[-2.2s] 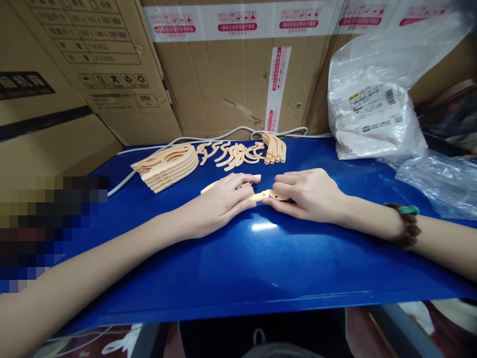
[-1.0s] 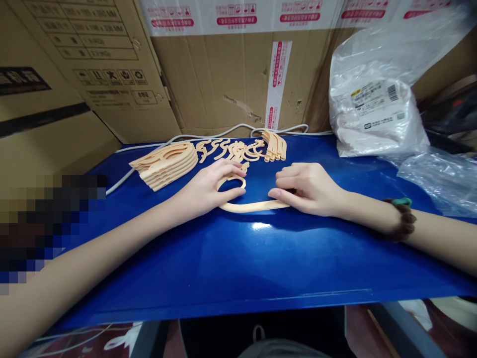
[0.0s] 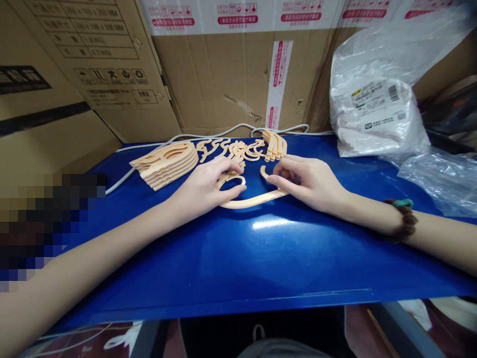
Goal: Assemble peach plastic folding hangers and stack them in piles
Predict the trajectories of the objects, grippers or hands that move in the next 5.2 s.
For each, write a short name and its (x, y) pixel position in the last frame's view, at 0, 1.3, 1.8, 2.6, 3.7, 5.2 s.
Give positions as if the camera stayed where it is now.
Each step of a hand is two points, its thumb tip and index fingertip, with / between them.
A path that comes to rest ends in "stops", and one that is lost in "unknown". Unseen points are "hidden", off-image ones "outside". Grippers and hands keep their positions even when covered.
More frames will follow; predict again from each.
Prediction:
peach plastic folding hanger: (250, 202) (252, 205) (250, 199) (258, 193) hidden (311, 161)
left hand: (245, 186)/(244, 177) (248, 195)/(250, 187) (249, 197)/(253, 191) (254, 204)/(256, 172) (259, 207)/(256, 174) (256, 202)/(254, 183)
right hand: (267, 180)/(276, 183) (267, 208)/(260, 197) (266, 201)/(260, 195) (262, 211)/(258, 180) unknown

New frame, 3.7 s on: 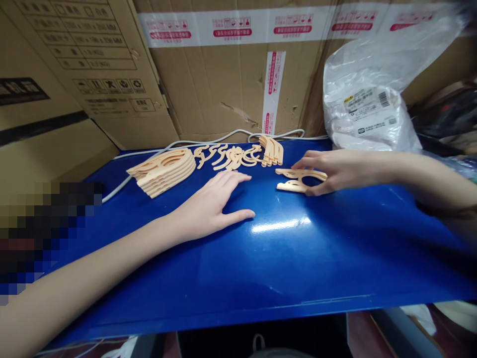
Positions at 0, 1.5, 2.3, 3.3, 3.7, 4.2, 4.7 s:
peach curved hanger arm: hidden hidden hidden hidden hidden (281, 139) (234, 178)
peach curved hanger arm: hidden hidden hidden hidden hidden (269, 131) (246, 160)
left hand: (256, 214)/(253, 181) (253, 209)/(252, 190) (251, 209)/(250, 191) (250, 209)/(251, 191) (251, 209)/(251, 191) (241, 174)/(233, 158) (222, 168)/(228, 170)

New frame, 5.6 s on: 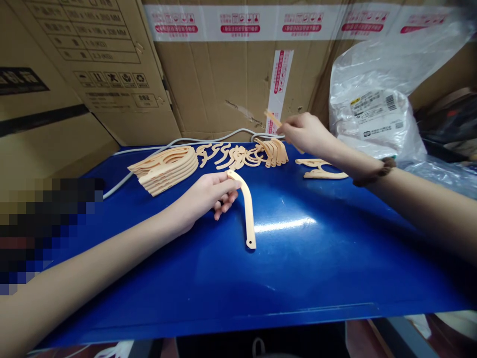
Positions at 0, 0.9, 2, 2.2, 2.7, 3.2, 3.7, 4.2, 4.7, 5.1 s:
peach curved hanger arm: (247, 204) (247, 219) (241, 217) (242, 217) (241, 218) (241, 218) (242, 220) (230, 217) (239, 232) (239, 233)
peach curved hanger arm: (278, 123) (257, 209) stops
peach plastic hanger hook: hidden hidden hidden hidden hidden hidden (249, 157) (257, 121) (270, 187) (277, 189)
left hand: (243, 185)/(239, 194) (247, 198)/(237, 182) (242, 197)/(241, 184) (241, 197)/(240, 185) (242, 196)/(240, 185) (240, 198)/(239, 186) (245, 201)/(240, 184) (232, 197)/(241, 176) (249, 208)/(257, 200) (249, 211)/(260, 206)
right hand: (282, 129)/(279, 138) (247, 207)/(234, 186) (265, 155)/(265, 155) (267, 152)/(266, 156) (264, 147)/(265, 148) (245, 156)/(248, 156) (250, 159)/(245, 160) (261, 121)/(256, 117) (270, 182)/(266, 181) (274, 181)/(269, 181)

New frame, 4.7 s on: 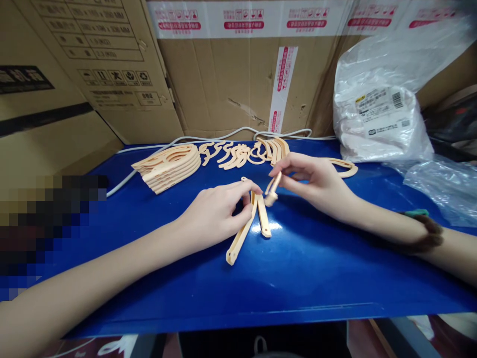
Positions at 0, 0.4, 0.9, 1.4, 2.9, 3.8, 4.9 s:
peach curved hanger arm: (243, 230) (243, 231) (245, 231) (245, 230) (239, 198) (239, 199) (237, 203)
peach curved hanger arm: (262, 208) (262, 208) (262, 208) (262, 208) (298, 186) (285, 182) hidden
peach plastic hanger hook: (274, 185) (281, 187) (276, 182) (263, 172) (278, 153) (277, 165) (273, 174)
left hand: (253, 206)/(260, 198) (252, 209)/(264, 204) (272, 206)/(263, 212) (268, 210)/(253, 197) (247, 199)/(253, 193) (247, 200)/(254, 192) (245, 208)/(254, 202)
right hand: (274, 180)/(270, 179) (278, 179)/(273, 179) (278, 180)/(273, 177) (270, 204)/(252, 181) (284, 185)/(274, 161) (290, 182)/(270, 168) (275, 196)/(266, 175)

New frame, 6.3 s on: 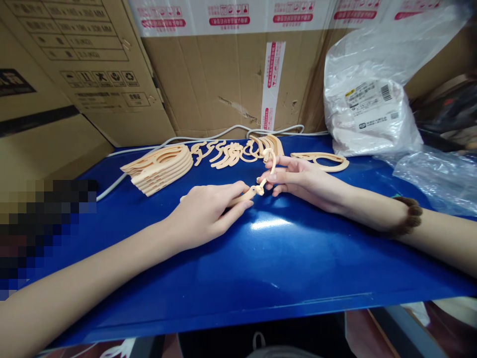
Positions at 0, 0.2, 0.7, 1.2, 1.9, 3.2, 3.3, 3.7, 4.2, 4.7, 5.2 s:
peach curved hanger arm: (233, 203) (233, 203) (236, 203) (238, 205) (241, 206) (228, 205) (226, 206) (215, 217) (216, 216) (216, 217) (219, 222)
peach curved hanger arm: hidden hidden (266, 180) (266, 180) (266, 180) (266, 180) (266, 180) (275, 179) (263, 189) (263, 203) (263, 208)
peach plastic hanger hook: (272, 166) (272, 166) (268, 172) (272, 170) (274, 170) (273, 170) (266, 168) (246, 167) (248, 168) (249, 171) (257, 180)
left hand: (250, 204)/(242, 209) (251, 204)/(245, 208) (250, 208)/(253, 201) (253, 210)/(253, 200) (250, 207)/(251, 201) (248, 202)/(252, 197) (250, 200)/(254, 193) (247, 188)/(246, 195) (245, 192)/(245, 193) (250, 191)/(250, 198) (254, 200)/(255, 206)
right hand: (266, 180)/(266, 170) (268, 179)/(263, 166) (264, 184)/(258, 169) (265, 184)/(266, 169) (270, 185)/(261, 159) (266, 186)/(257, 155) (269, 184)/(260, 151) (271, 183)/(272, 181) (267, 189)/(262, 191) (256, 202)/(273, 207) (256, 214)/(269, 212)

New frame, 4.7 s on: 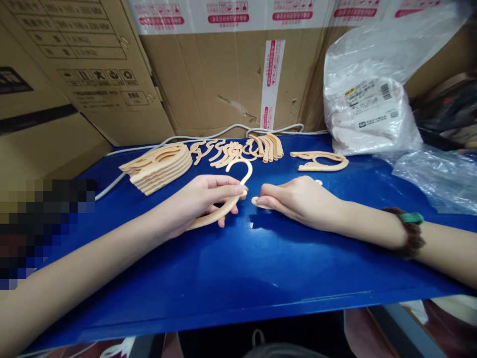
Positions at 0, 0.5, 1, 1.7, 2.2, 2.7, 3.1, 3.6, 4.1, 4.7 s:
peach curved hanger arm: (215, 216) (218, 220) (217, 223) (219, 222) (220, 220) (223, 220) (225, 207) (227, 206) stops
peach curved hanger arm: (262, 202) (261, 206) (261, 208) (258, 205) (257, 199) (259, 199) (261, 200) (266, 197) (268, 190) (263, 171)
peach plastic hanger hook: (247, 169) (255, 178) (257, 177) (254, 171) (253, 171) (255, 175) (253, 172) (254, 179) (256, 177) (253, 172)
left hand: (249, 190)/(249, 197) (253, 199)/(254, 204) (253, 203)/(249, 207) (252, 198)/(250, 204) (250, 198)/(254, 200) (252, 197)/(252, 205) (249, 202)/(243, 209) (249, 207)/(238, 209) stops
right hand: (255, 200)/(272, 206) (255, 213)/(268, 210) (254, 215)/(270, 213) (251, 208)/(274, 213) (253, 203)/(274, 210) (253, 204)/(274, 210) (255, 203)/(275, 208) (255, 203)/(266, 199) (256, 198)/(267, 190) (256, 198)/(255, 185)

